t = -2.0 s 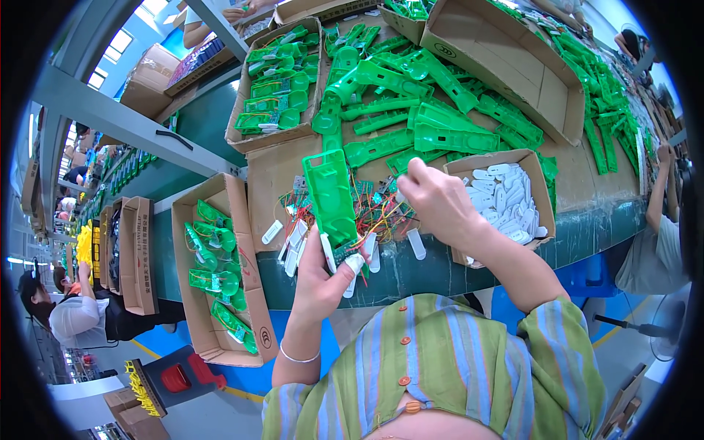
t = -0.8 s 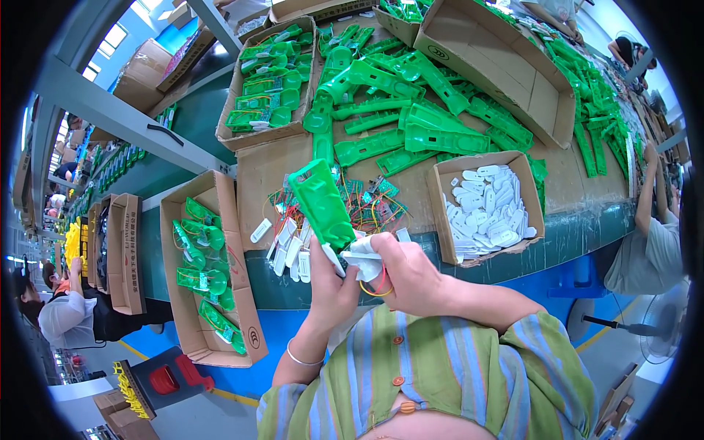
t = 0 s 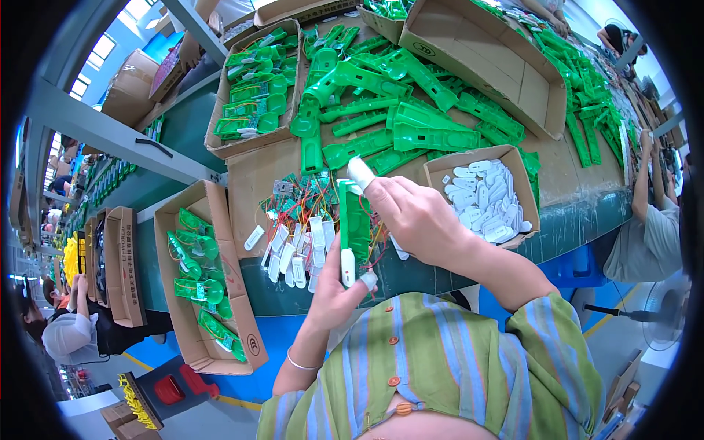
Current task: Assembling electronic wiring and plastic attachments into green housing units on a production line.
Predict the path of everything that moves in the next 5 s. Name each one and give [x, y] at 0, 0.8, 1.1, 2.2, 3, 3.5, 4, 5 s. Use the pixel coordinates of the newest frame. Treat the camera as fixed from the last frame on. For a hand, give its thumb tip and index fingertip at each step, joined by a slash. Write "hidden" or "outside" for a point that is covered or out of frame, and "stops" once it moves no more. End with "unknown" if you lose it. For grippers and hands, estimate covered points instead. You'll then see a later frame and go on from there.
green plastic housing: [354, 229] [353, 248] [244, 244] [193, 277] stops
green plastic housing: [436, 139] [436, 139] [436, 139] [351, 218] [348, 242] [301, 231] [263, 220] [296, 219]
circuit board with wires: [364, 262] [352, 281] [263, 281] hidden hidden hidden hidden hidden
circuit board with wires: hidden hidden hidden hidden hidden [375, 186] [358, 168] [328, 247]
white plastic cover: [348, 266] [335, 284] [256, 275] hidden hidden hidden hidden hidden
white plastic cover: hidden hidden hidden hidden [364, 267] [316, 244] [286, 241] [294, 246]
left hand: [367, 278]/[352, 230] [362, 301]/[360, 251] [258, 276]/[240, 247] [361, 262]/[324, 217] [364, 275]/[330, 228] [320, 251]/[307, 228] [295, 242]/[279, 207] [292, 256]/[301, 210]
right hand: [379, 213]/[365, 180] [374, 222]/[364, 193] [407, 162]/[405, 125] [469, 183]/[465, 175] [374, 247]/[374, 241] [391, 179]/[385, 171] [377, 151]/[366, 141] [349, 236]/[338, 229]

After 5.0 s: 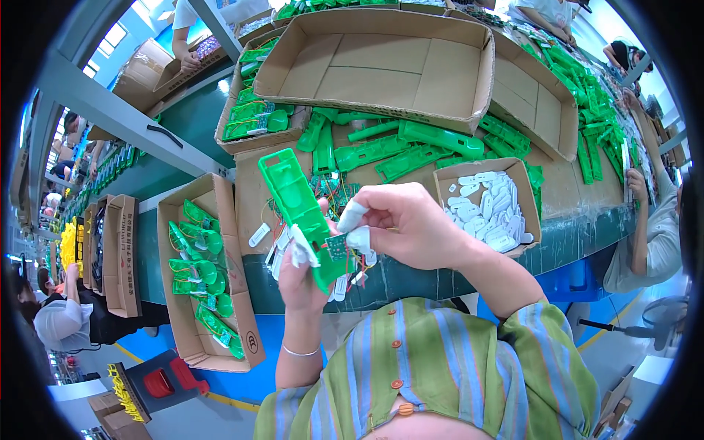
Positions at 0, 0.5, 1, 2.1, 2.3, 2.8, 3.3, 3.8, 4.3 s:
green plastic housing: [306, 218] [316, 215] [318, 211] [306, 219] [288, 196] [313, 203] [312, 216] [332, 226] [359, 233]
circuit board with wires: [339, 246] [332, 257] [334, 256] [335, 260] [320, 241] [338, 247] [348, 261] [334, 259] [363, 271]
white plastic cover: [304, 244] [308, 249] [316, 250] [302, 254] [286, 228] [310, 244] [328, 265] [315, 252] [344, 274]
left hand: [302, 254]/[312, 209] [302, 253]/[315, 225] [312, 255]/[324, 230] [330, 256]/[336, 226] [309, 237]/[311, 209] [345, 249]/[335, 224] [366, 262]/[338, 232] [310, 254]/[347, 235] [369, 283]/[360, 238]
right hand: [360, 236]/[350, 228] [352, 246]/[336, 237] [357, 272]/[346, 253] [374, 277]/[353, 234] [373, 291]/[364, 293] [389, 216]/[395, 196] [357, 273]/[366, 246] [393, 202]/[384, 192] [391, 210]/[381, 201]

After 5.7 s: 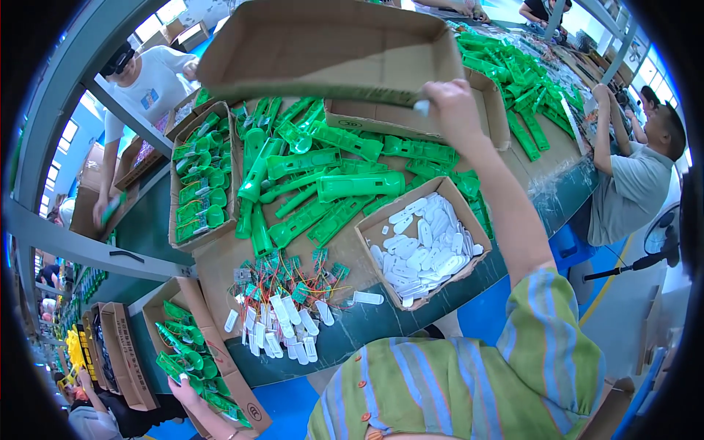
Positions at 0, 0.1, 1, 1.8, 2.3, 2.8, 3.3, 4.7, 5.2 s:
green plastic housing: [361, 185] [361, 185] [334, 160] [303, 291] [302, 300] [298, 304] [283, 318] [255, 302] [253, 303]
empty cardboard tray: [330, 53] [375, 44] [399, 61] stops
white plastic cover: hidden hidden hidden hidden [338, 281] [321, 308] [301, 331] [262, 331] [258, 332]
left hand: [181, 372]/[169, 367] [174, 368]/[160, 364] [322, 277]/[315, 257] [336, 315]/[306, 283] [322, 320]/[300, 287] [333, 329]/[285, 296] [308, 339]/[276, 310] [256, 337]/[260, 297] [257, 341]/[265, 311]
right hand: [432, 101]/[426, 95] [445, 89]/[441, 78] [350, 189]/[346, 158] [415, 221]/[409, 220] [344, 276]/[335, 284] [325, 313]/[323, 306] [327, 295]/[323, 292] [284, 322]/[281, 316] [293, 335]/[277, 325]

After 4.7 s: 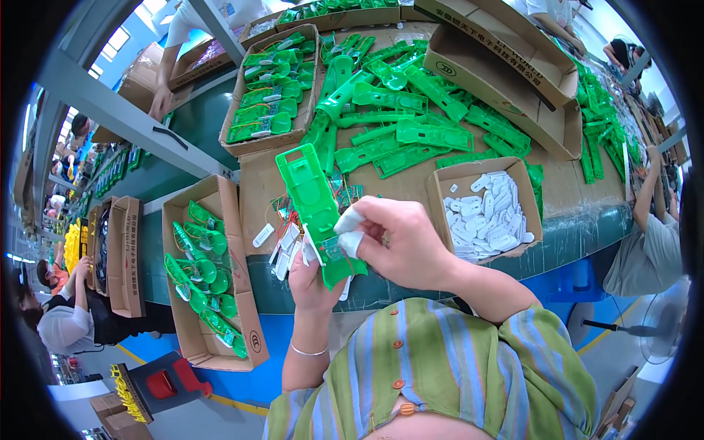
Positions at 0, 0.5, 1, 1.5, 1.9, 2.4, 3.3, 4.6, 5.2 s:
green plastic housing: [317, 211] [315, 211] [326, 209] [283, 203] [311, 208] [316, 208] [365, 251] hidden hidden
green plastic housing: [435, 135] [435, 135] [435, 135] [435, 135] [435, 135] [435, 135] [435, 135] [377, 251] [362, 231]
circuit board with wires: [332, 250] [327, 249] [339, 244] [320, 244] [330, 248] [348, 255] [363, 286] hidden hidden
white plastic cover: [311, 246] [308, 246] [326, 240] [286, 240] [307, 250] [331, 262] [345, 286] hidden hidden
left hand: [305, 250]/[319, 210] [304, 256]/[323, 225] [333, 252]/[336, 225] [314, 238]/[303, 210] [343, 257]/[332, 225] [364, 259]/[344, 231] [372, 307]/[365, 249] [372, 255]/[378, 239] [363, 248]/[351, 220]
right hand: [352, 238]/[351, 230] [350, 257]/[340, 240] [362, 264]/[356, 248] [374, 295]/[355, 290] [398, 200]/[394, 186] [360, 273]/[365, 248] [374, 210]/[369, 191] [448, 216]/[440, 207] [438, 227]/[429, 204]

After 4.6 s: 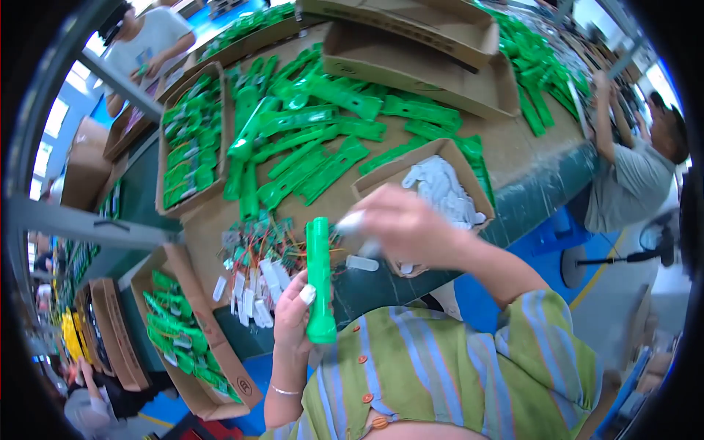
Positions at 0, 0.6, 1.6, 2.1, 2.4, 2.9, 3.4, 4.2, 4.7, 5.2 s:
green plastic housing: [319, 279] [305, 260] [288, 271] [251, 273] [269, 263] [229, 277] [254, 266] [264, 257] [279, 255] [271, 266]
circuit board with wires: hidden hidden hidden hidden [320, 228] [283, 250] [274, 297] [277, 293] [293, 288] [290, 315]
white plastic cover: hidden [356, 241] [310, 293] [262, 285] [277, 272] [239, 302] [250, 298] [264, 294] [281, 285] [271, 320]
left hand: [312, 286]/[320, 266] [303, 281]/[289, 254] [330, 305]/[264, 270] [276, 291]/[261, 264] [284, 281]/[276, 258] [246, 301]/[233, 260] [248, 306]/[252, 264] [262, 304]/[275, 272] [283, 292]/[285, 267] [294, 316]/[285, 290]
right hand: [379, 229]/[365, 224] [372, 243]/[355, 222] [317, 294]/[319, 286] [332, 210]/[326, 204] [330, 220]/[329, 217] [297, 240]/[290, 223] [287, 290]/[284, 278] [301, 305]/[285, 291] [320, 299]/[308, 288] [313, 317]/[299, 288]

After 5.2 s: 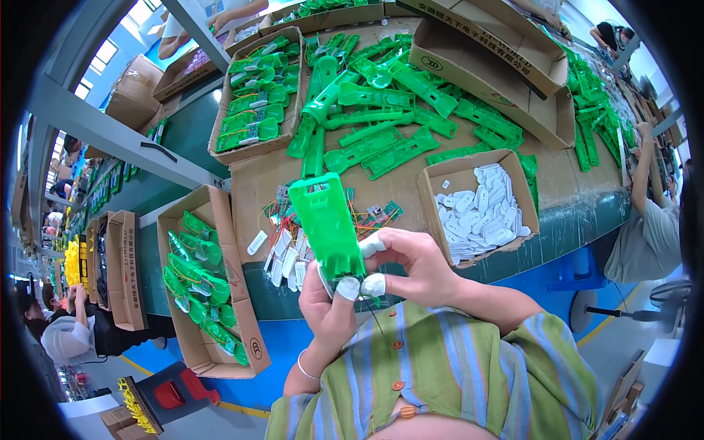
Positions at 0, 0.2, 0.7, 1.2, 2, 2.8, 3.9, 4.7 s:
green plastic housing: [329, 229] [333, 235] [322, 234] [311, 224] [315, 216] [358, 236] [352, 262] hidden
circuit board with wires: [345, 279] [347, 284] [342, 282] [341, 268] [340, 263] [367, 270] [355, 293] hidden
white plastic cover: [324, 282] [328, 286] [323, 285] [306, 259] [321, 263] [353, 278] [338, 291] hidden
left hand: [352, 280]/[345, 253] [350, 284]/[343, 260] [347, 288]/[341, 259] [333, 260]/[333, 232] [355, 264]/[335, 230] [372, 277]/[356, 232] [367, 308]/[357, 263] [189, 347]/[169, 353]
right hand: [370, 286]/[362, 253] [367, 291]/[364, 263] [365, 289]/[364, 264] [375, 289]/[349, 249] [362, 263]/[369, 238] [382, 224]/[371, 199] [363, 231]/[349, 208] [427, 150]/[420, 134]

